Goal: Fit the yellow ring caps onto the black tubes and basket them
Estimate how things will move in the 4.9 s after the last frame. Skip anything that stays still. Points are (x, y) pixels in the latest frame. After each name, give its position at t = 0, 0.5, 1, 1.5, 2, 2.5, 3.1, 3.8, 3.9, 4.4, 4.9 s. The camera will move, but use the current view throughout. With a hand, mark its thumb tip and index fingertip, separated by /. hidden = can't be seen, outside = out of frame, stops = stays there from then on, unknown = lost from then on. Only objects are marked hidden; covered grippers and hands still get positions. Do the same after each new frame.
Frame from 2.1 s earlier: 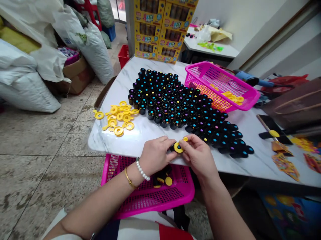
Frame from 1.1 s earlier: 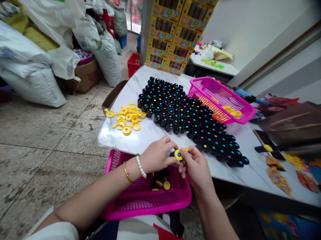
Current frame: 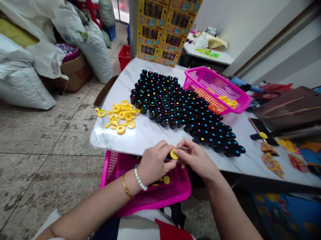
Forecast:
black tube: (170, 157) (168, 175) (163, 174) (163, 174) (163, 174) (163, 174) hidden hidden hidden hidden hidden
yellow ring cap: (174, 154) (175, 178) (167, 178) stops
yellow ring cap: hidden hidden (135, 127) (198, 153) (191, 154) (186, 145) stops
left hand: (175, 158)/(175, 153) (138, 144)/(138, 129) (138, 129)/(138, 128) (201, 149)/(199, 141) (185, 147)/(186, 141) (183, 150)/(185, 147) (183, 150)/(183, 148) (188, 148)/(185, 146) (191, 142)/(184, 146) (186, 152)/(188, 148) (192, 148)/(191, 150)
right hand: (174, 150)/(178, 151) (178, 174)/(179, 173) (175, 170)/(172, 170) (205, 151)/(203, 147) (196, 153)/(192, 150) (192, 141)/(188, 140) (191, 140)/(188, 141) (191, 140)/(188, 142) (191, 141)/(189, 142) (191, 141)/(189, 144) (190, 142)/(190, 145)

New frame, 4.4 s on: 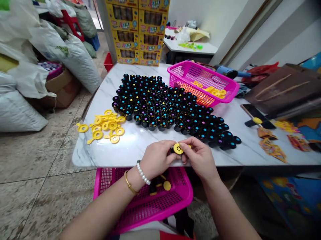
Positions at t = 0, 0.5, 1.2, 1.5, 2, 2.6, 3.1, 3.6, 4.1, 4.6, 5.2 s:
black tube: (174, 151) (174, 153) (173, 153) (173, 157) (176, 162) (169, 188) (166, 184) (163, 180) stops
yellow ring cap: (178, 149) (179, 151) (178, 150) (178, 155) (181, 160) (172, 184) (169, 185) stops
black tube: hidden hidden hidden hidden hidden hidden (154, 127) (154, 126) (152, 131) (157, 146) (154, 148)
yellow ring cap: hidden hidden hidden hidden hidden hidden (135, 147) (180, 163) (179, 156) (161, 148) (158, 145)
left hand: (177, 156)/(179, 151) (182, 152)/(182, 153) (177, 156)/(179, 148) (179, 159)/(181, 154) (177, 161)/(180, 157) (169, 190)/(171, 168) (137, 153)/(137, 154) (156, 132)/(155, 127) (152, 136)/(154, 137) (158, 151)/(161, 142) (164, 153)/(160, 147)
right hand: (180, 144)/(179, 146) (180, 145)/(181, 148) (189, 147)/(185, 146) (189, 155)/(182, 148) (177, 155)/(181, 152) (163, 188)/(167, 187) (165, 182)/(161, 178) (180, 164)/(174, 159) (180, 155)/(178, 152) (164, 145)/(162, 143) (157, 142)/(161, 143)

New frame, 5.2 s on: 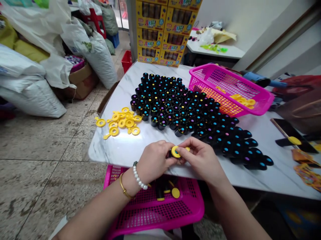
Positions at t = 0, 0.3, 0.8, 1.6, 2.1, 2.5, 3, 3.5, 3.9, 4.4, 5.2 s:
black tube: (171, 153) (171, 154) (172, 154) (174, 156) (172, 153) (175, 155) (176, 157) (173, 191) hidden hidden (172, 186)
yellow ring cap: (176, 151) (176, 152) (176, 152) (177, 152) (175, 150) (178, 153) (177, 154) (174, 188) (174, 193) stops
yellow ring cap: hidden hidden hidden hidden hidden hidden hidden (108, 133) (132, 145) (160, 158) (188, 148)
left hand: (181, 160)/(176, 153) (182, 159)/(181, 159) (172, 142)/(174, 149) (180, 146)/(183, 158) (179, 162)/(180, 144) (179, 160)/(178, 152) (179, 160)/(177, 152) (117, 149)/(112, 138) (130, 147)/(130, 150) (110, 123)/(99, 112) (182, 136)/(178, 131)
right hand: (176, 148)/(180, 150) (177, 148)/(180, 150) (177, 148)/(180, 150) (175, 154)/(178, 152) (176, 154)/(180, 149) (191, 151)/(184, 151) (174, 154)/(176, 149) (171, 195)/(171, 189) (173, 197)/(169, 189) (153, 172)/(150, 163) (189, 142)/(186, 144)

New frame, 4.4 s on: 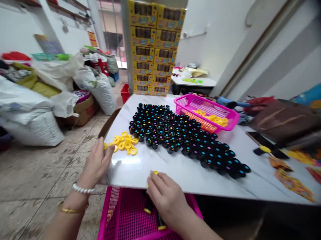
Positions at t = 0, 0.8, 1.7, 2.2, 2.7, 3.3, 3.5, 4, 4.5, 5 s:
black tube: hidden (169, 150) (167, 168) (166, 166) (169, 169) (172, 172) (169, 171) (168, 208) (171, 210) (171, 210)
yellow ring cap: (155, 173) (175, 162) (172, 165) (170, 164) (171, 166) (173, 169) (173, 170) (172, 215) (176, 216) (176, 216)
yellow ring cap: hidden hidden hidden hidden hidden hidden hidden (125, 152) (161, 162) (163, 153)
left hand: (114, 145)/(105, 137) (173, 153)/(169, 148) (169, 172)/(169, 167) (173, 166)/(172, 162) (170, 159)/(169, 167) (171, 159)/(171, 170) (166, 158)/(170, 162) (126, 154)/(124, 154) (160, 164)/(162, 168) (158, 150)/(158, 149)
right hand: (151, 188)/(147, 180) (178, 157)/(176, 159) (172, 155)/(174, 162) (171, 158)/(173, 162) (172, 160)/(171, 163) (168, 167)/(170, 163) (169, 169)/(167, 162) (170, 215)/(165, 219) (163, 167)/(162, 158) (164, 162)/(167, 166)

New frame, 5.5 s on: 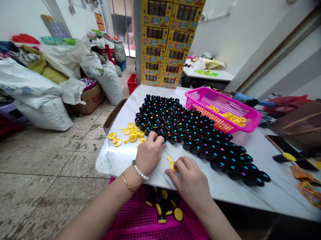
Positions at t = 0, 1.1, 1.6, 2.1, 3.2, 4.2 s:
black tube: (161, 139) (165, 163) (167, 164) (168, 159) (166, 162) (177, 210)
yellow ring cap: (174, 166) (169, 163) (170, 162) (172, 158) (170, 159) (175, 204)
left hand: (163, 144)/(163, 143) (171, 169)/(170, 161) (172, 168)/(168, 163) (172, 157)/(169, 162) (173, 166)/(169, 159) (144, 148)/(152, 142)
right hand: (169, 168)/(174, 170) (168, 156)/(168, 156) (166, 154)/(170, 159) (169, 154)/(171, 158) (171, 159)/(174, 158) (167, 208)/(170, 208)

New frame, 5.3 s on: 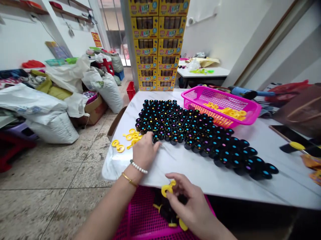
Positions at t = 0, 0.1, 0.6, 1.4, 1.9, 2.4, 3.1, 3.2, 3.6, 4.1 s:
black tube: (156, 139) (157, 140) (164, 167) (165, 165) (166, 167) (164, 170) (164, 170) (166, 180) (172, 224) (175, 215)
yellow ring cap: (167, 191) (171, 188) (169, 165) (170, 163) (169, 165) (169, 167) (169, 167) (170, 177) (175, 231) (180, 222)
yellow ring cap: (120, 148) (120, 148) (120, 148) (120, 148) (120, 148) (120, 148) (120, 148) (120, 148) (120, 148) (133, 152)
left hand: (160, 142)/(154, 137) (158, 144)/(155, 139) (171, 170)/(173, 162) (172, 169)/(172, 167) (167, 159)/(170, 166) (174, 172)/(172, 165) (175, 174)/(175, 171) (171, 185)/(173, 176) (123, 158)/(121, 146) (132, 165)/(135, 158)
right hand: (169, 193)/(166, 180) (172, 185)/(170, 180) (170, 159)/(172, 162) (170, 158)/(172, 161) (169, 157)/(171, 161) (173, 161)/(175, 165) (169, 168)/(173, 165) (167, 177)/(172, 175) (170, 214)/(175, 219) (167, 191)/(169, 187)

